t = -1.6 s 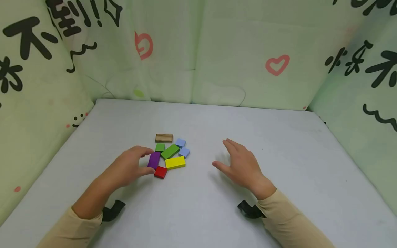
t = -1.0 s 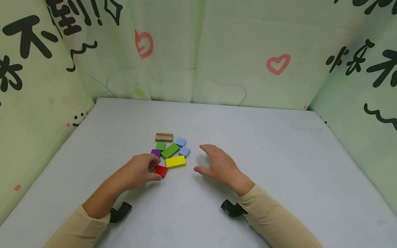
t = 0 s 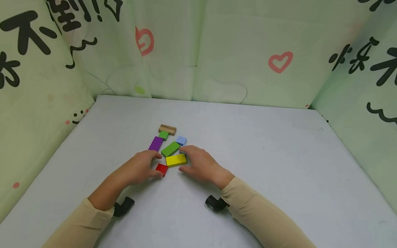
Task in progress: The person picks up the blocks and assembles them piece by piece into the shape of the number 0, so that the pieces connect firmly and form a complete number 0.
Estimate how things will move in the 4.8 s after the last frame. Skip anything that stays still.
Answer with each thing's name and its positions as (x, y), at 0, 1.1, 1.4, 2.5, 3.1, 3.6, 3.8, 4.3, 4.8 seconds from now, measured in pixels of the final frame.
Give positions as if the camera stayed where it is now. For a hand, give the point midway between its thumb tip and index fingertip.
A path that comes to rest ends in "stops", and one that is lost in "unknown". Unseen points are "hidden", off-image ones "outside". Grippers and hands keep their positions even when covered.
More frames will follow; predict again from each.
small red block: (162, 169) (161, 167) (160, 168) (153, 169) stops
long yellow block: (176, 161) (176, 161) (177, 166) (177, 177) (175, 180) (175, 179) (173, 179) (168, 180) (165, 179)
right hand: (185, 158) (182, 161) (184, 164) (184, 175) (182, 178) (181, 178) (179, 177) (175, 178) (171, 177)

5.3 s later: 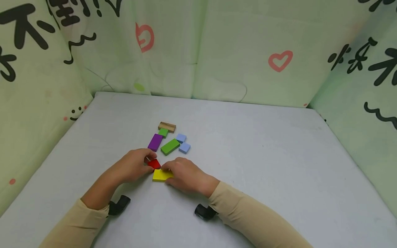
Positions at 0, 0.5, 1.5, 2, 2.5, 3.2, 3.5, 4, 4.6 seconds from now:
right hand: (170, 174) (170, 174) (170, 174) (177, 163) (186, 154) (191, 146) stops

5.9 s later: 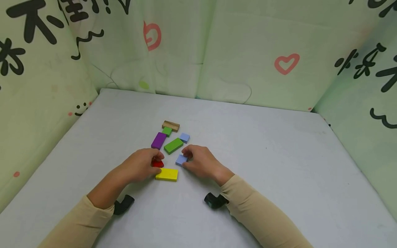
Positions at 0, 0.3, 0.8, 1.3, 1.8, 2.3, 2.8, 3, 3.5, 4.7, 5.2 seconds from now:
right hand: (188, 158) (187, 160) (186, 162) (185, 163) (185, 163) (185, 163) (185, 163) (185, 163) (186, 157) (184, 144) (180, 143)

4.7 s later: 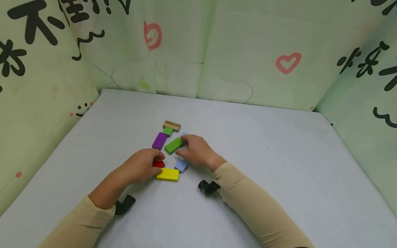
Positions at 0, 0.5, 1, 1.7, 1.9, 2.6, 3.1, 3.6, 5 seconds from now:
long green block: (174, 145) (174, 145) (173, 145) (176, 144) (176, 145) (182, 146) (184, 148) (184, 150) hidden

